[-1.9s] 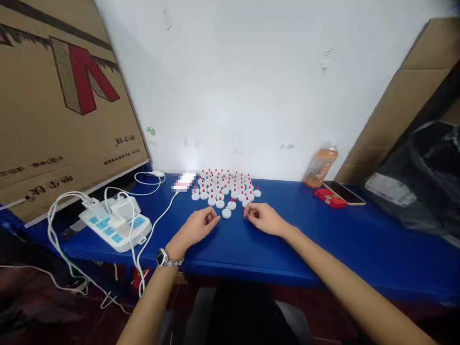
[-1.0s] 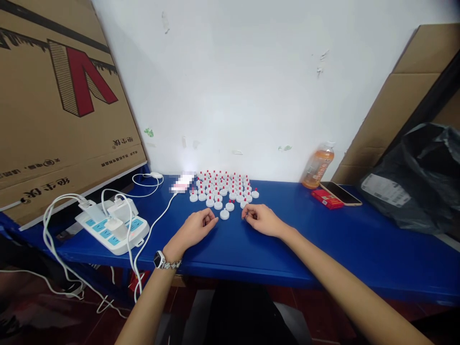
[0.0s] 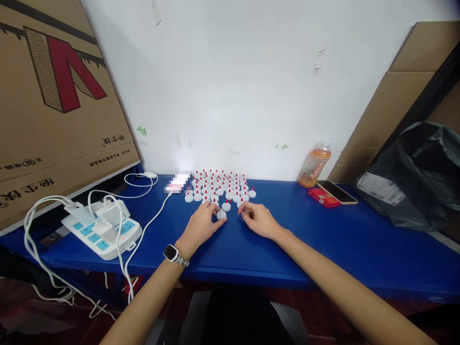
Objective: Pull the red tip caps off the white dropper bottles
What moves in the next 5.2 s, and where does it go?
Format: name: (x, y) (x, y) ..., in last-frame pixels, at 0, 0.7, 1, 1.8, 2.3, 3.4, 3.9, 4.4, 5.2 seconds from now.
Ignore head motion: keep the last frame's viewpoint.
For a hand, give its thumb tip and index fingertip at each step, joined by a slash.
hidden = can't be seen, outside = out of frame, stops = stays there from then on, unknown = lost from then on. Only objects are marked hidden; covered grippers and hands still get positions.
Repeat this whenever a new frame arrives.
white dropper nozzle top: (221, 215) (218, 216) (218, 216) (217, 215) (225, 217) (234, 210) (231, 212) (230, 210) (228, 192)
small red tip cap: (228, 202) hidden hidden (226, 198) hidden (240, 194) (233, 199) (233, 202) (229, 186)
left hand: (225, 217)/(221, 214) (220, 220)/(220, 214) (220, 221)/(220, 213) (221, 219)/(221, 213) (229, 220)/(228, 214) (238, 212)/(239, 213) (234, 214)/(236, 215) (233, 213)/(235, 213) (218, 211)/(214, 199)
right hand: (244, 214)/(240, 215) (229, 196)/(231, 197) (228, 198)/(232, 199) (228, 196)/(227, 198) (268, 192)/(266, 202) (242, 196)/(242, 199) (232, 197)/(237, 206) (233, 200)/(238, 210) (230, 188)/(232, 191)

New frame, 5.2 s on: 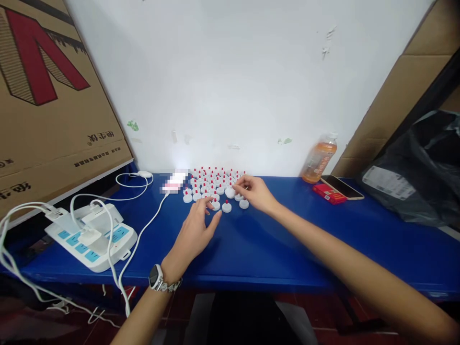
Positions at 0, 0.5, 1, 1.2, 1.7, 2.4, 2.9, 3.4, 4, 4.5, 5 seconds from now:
white dropper nozzle top: hidden hidden hidden hidden hidden hidden hidden (240, 205) (248, 199) (232, 209) (232, 209)
left hand: (220, 213)/(216, 200) (219, 214)/(212, 196) (221, 211)/(207, 179) (223, 208)/(211, 180) (229, 205)/(217, 179) (227, 200)/(227, 200) (231, 201)/(229, 199) (236, 204)/(235, 207) (235, 197)/(234, 197) (224, 198)/(222, 196) (229, 194)/(228, 197)
right hand: (232, 188)/(234, 190) (226, 190)/(225, 193) (224, 209)/(229, 184) (224, 205)/(227, 186) (229, 200)/(231, 183) (235, 202)/(235, 200) (234, 203)/(231, 202) (237, 208)/(237, 201) (240, 198)/(239, 197) (232, 206)/(231, 207) (228, 206)/(227, 196)

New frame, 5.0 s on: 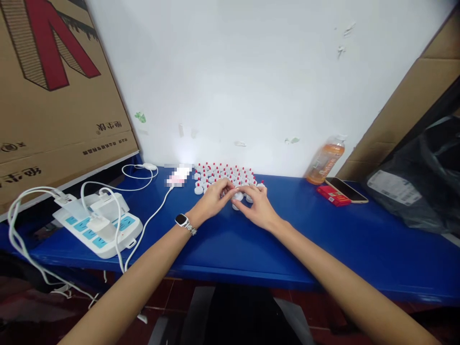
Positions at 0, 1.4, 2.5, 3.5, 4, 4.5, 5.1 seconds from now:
left hand: (236, 189)/(234, 192) (240, 192)/(237, 201) (237, 186)/(227, 196) (232, 179)/(231, 193) (234, 192)/(238, 191) (216, 193)/(217, 191) (235, 188)/(231, 194)
right hand: (233, 201)/(233, 192) (245, 189)/(245, 203) (235, 202)/(236, 200) (247, 189)/(247, 198) (246, 190)/(244, 190) (229, 205)/(229, 205) (231, 198)/(230, 193)

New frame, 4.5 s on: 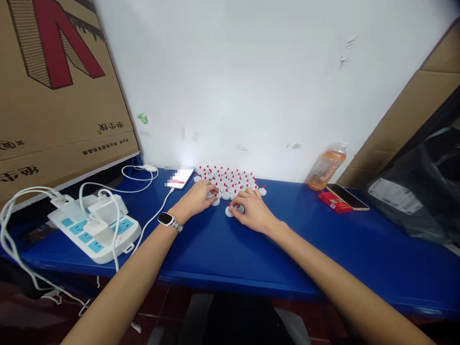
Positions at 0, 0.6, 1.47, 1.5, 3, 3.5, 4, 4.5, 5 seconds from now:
white dropper nozzle top: hidden (239, 198) (236, 196) (236, 197) (255, 194) (247, 193) (252, 196) (249, 204) hidden
left hand: (218, 197)/(219, 195) (238, 193)/(234, 199) (234, 195)/(236, 191) (234, 197)/(235, 192) (251, 189)/(245, 198) (245, 184)/(235, 195) (240, 197)/(238, 201) (232, 194)/(233, 198) (227, 192)/(225, 197)
right hand: (232, 209)/(232, 210) (234, 203)/(233, 197) (241, 194)/(239, 195) (239, 195)/(237, 195) (248, 194)/(249, 186) (244, 198)/(242, 189) (256, 198)/(253, 194) (250, 202)/(248, 201) (235, 192)/(238, 192)

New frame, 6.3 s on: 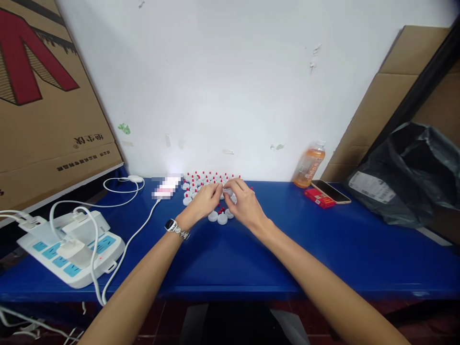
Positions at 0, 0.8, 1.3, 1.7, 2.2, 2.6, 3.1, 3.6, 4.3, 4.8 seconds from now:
white dropper nozzle top: (229, 194) (226, 196) (204, 205) (198, 205) (211, 208) stops
left hand: (223, 186)/(219, 199) (224, 200)/(223, 200) (199, 202)/(202, 201) (193, 208)/(198, 203) (204, 213)/(205, 210) (205, 211)/(207, 208) (205, 200)/(209, 202) (213, 198)/(211, 198) (219, 198)/(218, 198) (228, 193)/(224, 198)
right hand: (228, 194)/(221, 190) (231, 190)/(229, 188) (207, 202)/(205, 205) (201, 202)/(199, 206) (211, 195)/(210, 199) (216, 198)/(216, 198) (231, 190)/(229, 189) (232, 192)/(231, 192) (231, 193)/(230, 193) (226, 201)/(225, 196)

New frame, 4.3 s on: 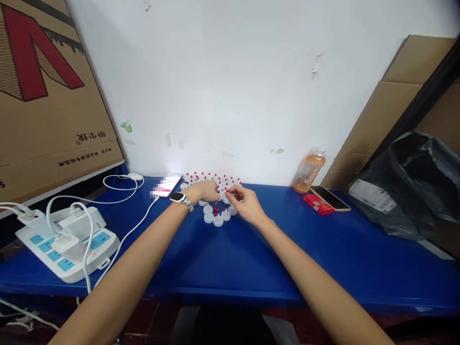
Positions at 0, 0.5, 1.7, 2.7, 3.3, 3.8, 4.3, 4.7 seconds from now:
left hand: (216, 199)/(215, 200) (225, 195)/(221, 200) (220, 186)/(212, 198) (206, 179)/(206, 192) (216, 201)/(218, 204) (206, 200)/(206, 202) (204, 205)/(205, 204) (208, 206)/(207, 205)
right hand: (227, 194)/(226, 195) (222, 203)/(221, 197) (225, 197)/(216, 196) (235, 187)/(232, 188) (227, 193)/(228, 193) (216, 196)/(215, 199) (212, 196)/(211, 199) (218, 193)/(220, 192)

